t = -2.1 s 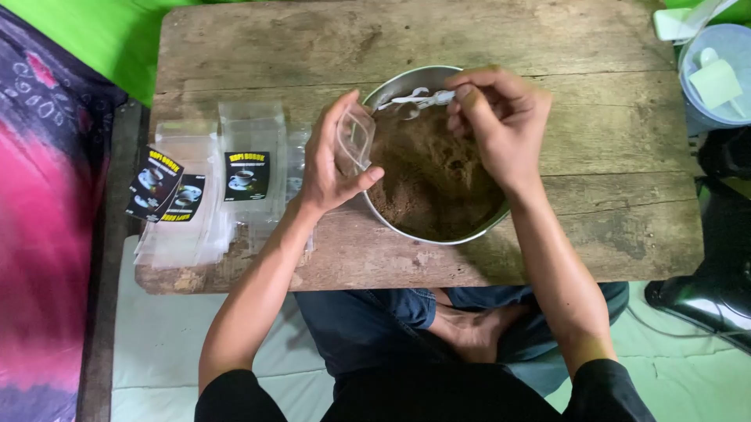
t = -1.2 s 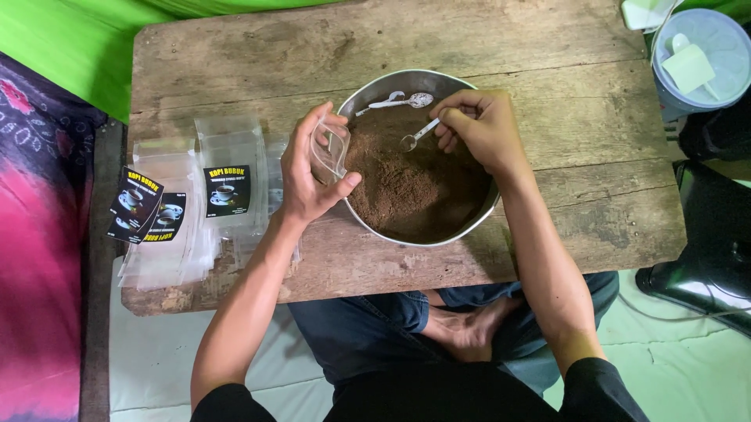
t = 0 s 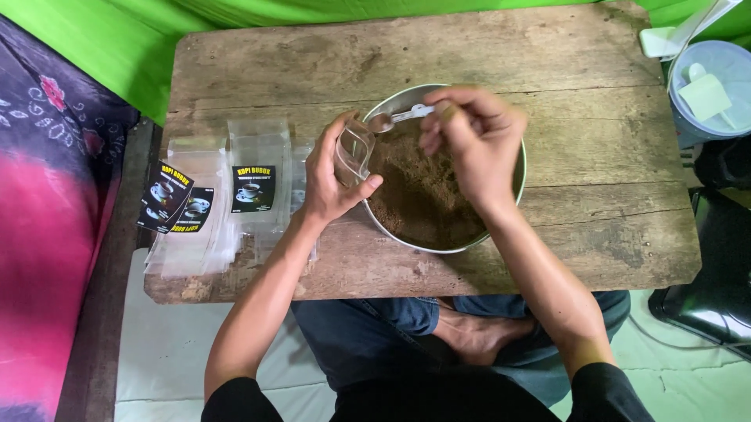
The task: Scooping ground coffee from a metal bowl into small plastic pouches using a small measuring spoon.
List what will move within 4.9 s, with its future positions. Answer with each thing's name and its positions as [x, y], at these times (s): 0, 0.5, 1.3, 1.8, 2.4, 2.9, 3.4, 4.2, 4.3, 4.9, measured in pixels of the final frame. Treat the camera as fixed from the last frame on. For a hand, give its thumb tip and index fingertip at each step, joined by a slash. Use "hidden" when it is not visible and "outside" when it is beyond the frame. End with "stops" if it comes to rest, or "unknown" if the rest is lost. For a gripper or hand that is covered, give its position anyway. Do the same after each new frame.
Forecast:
small white measuring spoon: [402, 116] [428, 117] [440, 143] [442, 152] [383, 129] [453, 109] [444, 154] stops
right hand: [442, 103]/[429, 97] [463, 108]/[452, 102] [457, 132]/[449, 130] [458, 136]/[451, 136] [399, 143]/[398, 148] [480, 102]/[470, 94] [458, 145]/[452, 142] [452, 152]/[444, 149] stops

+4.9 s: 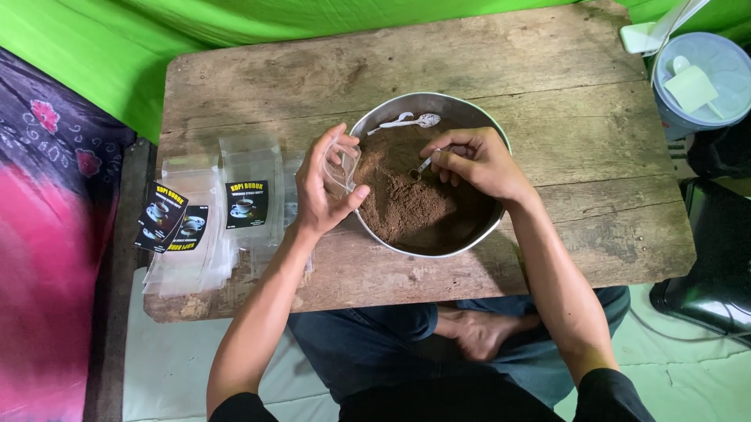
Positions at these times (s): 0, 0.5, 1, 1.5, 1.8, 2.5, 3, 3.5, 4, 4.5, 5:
small white measuring spoon: [426, 163] [430, 163] [431, 159] [399, 203] [418, 179] [436, 163] [439, 158] [442, 158] [431, 140] [364, 146] [412, 127]
right hand: [436, 160]/[428, 157] [436, 153]/[431, 151] [443, 150]/[437, 145] [404, 197]/[396, 197] [423, 174]/[418, 166] [448, 152]/[439, 151] [454, 147]/[445, 145] [458, 142]/[451, 142] [460, 119]/[448, 118] [390, 134]/[377, 129] [437, 117]/[424, 117]

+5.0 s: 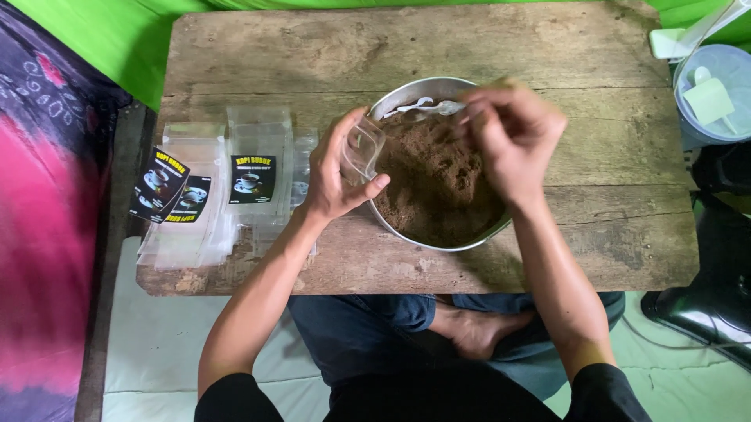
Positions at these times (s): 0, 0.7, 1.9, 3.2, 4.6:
small white measuring spoon: [446, 108] [455, 142] [394, 123] [480, 154] [452, 141]
right hand: [475, 100]/[460, 98] [473, 126]/[463, 126] [424, 112]/[411, 103] [503, 142]/[493, 140] [471, 130]/[463, 126]

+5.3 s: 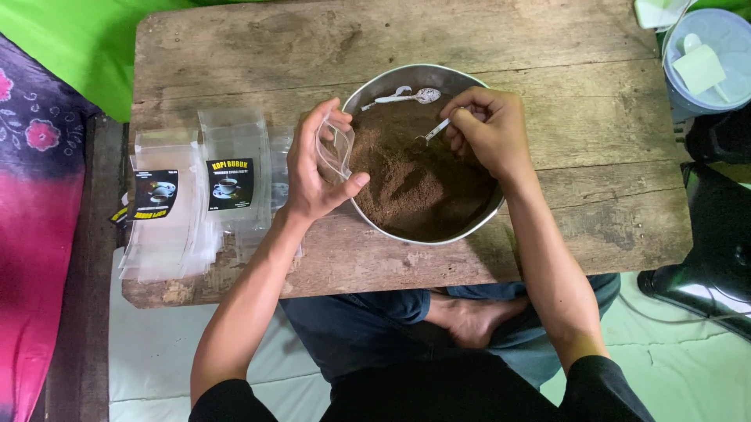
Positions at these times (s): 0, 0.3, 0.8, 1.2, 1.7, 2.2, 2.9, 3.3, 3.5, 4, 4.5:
small white measuring spoon: [437, 130] [439, 126] [366, 111] [423, 92] [441, 138] [446, 131] [349, 137] [440, 94] [437, 120] [435, 128] [422, 114]
right hand: [455, 116]/[446, 115] [463, 105]/[453, 105] [396, 104]/[379, 96] [453, 81]/[444, 74] [458, 122]/[447, 123] [465, 115]/[455, 116] [368, 152]/[354, 130] [470, 81]/[458, 74] [459, 106]/[447, 103] [453, 115]/[443, 113] [454, 92]/[440, 93]

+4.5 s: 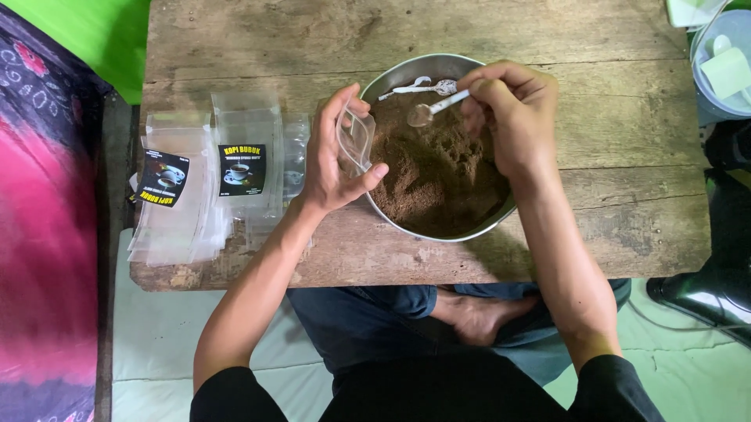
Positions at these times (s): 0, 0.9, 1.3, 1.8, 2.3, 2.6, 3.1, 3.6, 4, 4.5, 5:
small white measuring spoon: [444, 104] [461, 88] [439, 129] [451, 121] [363, 124] [443, 96] [492, 152] [489, 146] [468, 130] [376, 121] [473, 131]
right hand: [478, 83]/[463, 84] [499, 79]/[487, 75] [456, 118]/[448, 115] [477, 100]/[468, 103] [390, 150]/[370, 117] [484, 86]/[469, 79] [511, 134]/[503, 131] [505, 135]/[498, 128] [499, 108]/[488, 110] [405, 129]/[389, 116] [501, 116]/[489, 113]

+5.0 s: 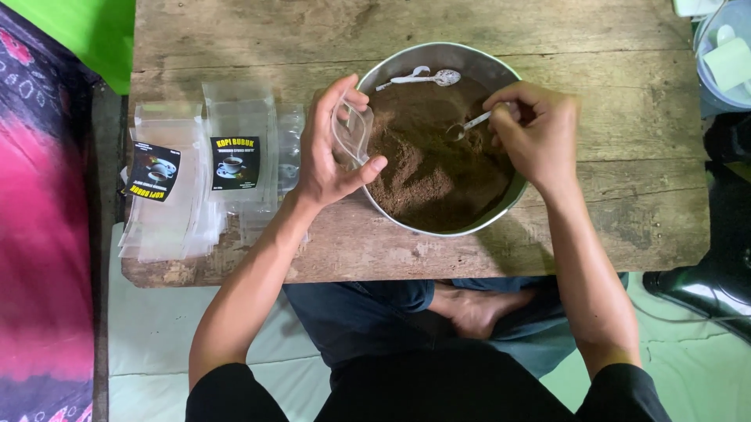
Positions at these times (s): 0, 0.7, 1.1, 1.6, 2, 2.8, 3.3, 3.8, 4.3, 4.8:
small white measuring spoon: [473, 123] [472, 123] [425, 91] [439, 81] [452, 122] [437, 96] [390, 94] [458, 123] [453, 122] [434, 90]
right hand: [501, 108]/[489, 105] [497, 110]/[486, 109] [467, 71]/[453, 67] [469, 80]/[454, 74] [470, 99]/[459, 101] [473, 78]/[461, 74] [422, 92]/[406, 86] [475, 100]/[467, 100] [467, 107]/[458, 106] [474, 67]/[456, 67]

